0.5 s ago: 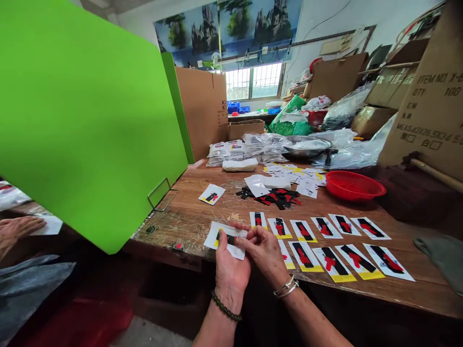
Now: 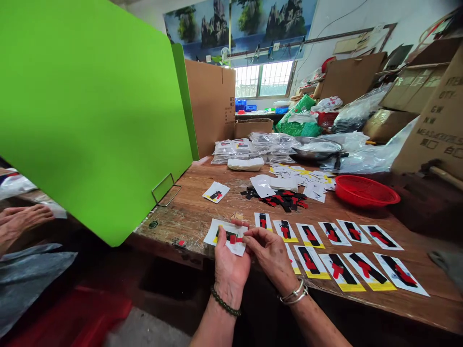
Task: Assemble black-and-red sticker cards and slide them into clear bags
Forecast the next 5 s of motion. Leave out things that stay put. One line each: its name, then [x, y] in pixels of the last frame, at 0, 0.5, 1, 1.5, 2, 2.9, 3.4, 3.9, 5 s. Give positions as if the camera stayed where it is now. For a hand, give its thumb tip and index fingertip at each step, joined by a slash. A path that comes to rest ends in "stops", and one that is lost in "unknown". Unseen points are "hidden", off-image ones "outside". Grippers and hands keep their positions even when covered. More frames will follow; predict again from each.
black-and-red sticker card: [229, 237] [229, 230] [235, 226] [233, 212] [227, 196] [222, 193] stops
clear bag with white backing: [226, 236] [227, 228] [236, 224] [235, 209] [229, 191] [223, 192] stops
clear bag with white backing: [262, 187] [262, 187] [262, 187] [262, 187] [261, 179] [239, 188] [233, 223] [240, 244] [228, 259]
left hand: [226, 226]/[236, 221] [222, 222]/[232, 213] [233, 219]/[235, 216] [228, 207]/[224, 207] [222, 192]/[217, 194] [247, 194]/[242, 192] [233, 254]/[225, 241] [233, 267]/[228, 261] [229, 264]/[233, 258]
right hand: [241, 237]/[245, 242] [242, 225]/[248, 233] [241, 219]/[249, 225] [240, 208]/[241, 210] [251, 190]/[253, 191] [250, 195]/[252, 189] [238, 244]/[238, 253] [232, 266]/[232, 272] [239, 255]/[232, 259]

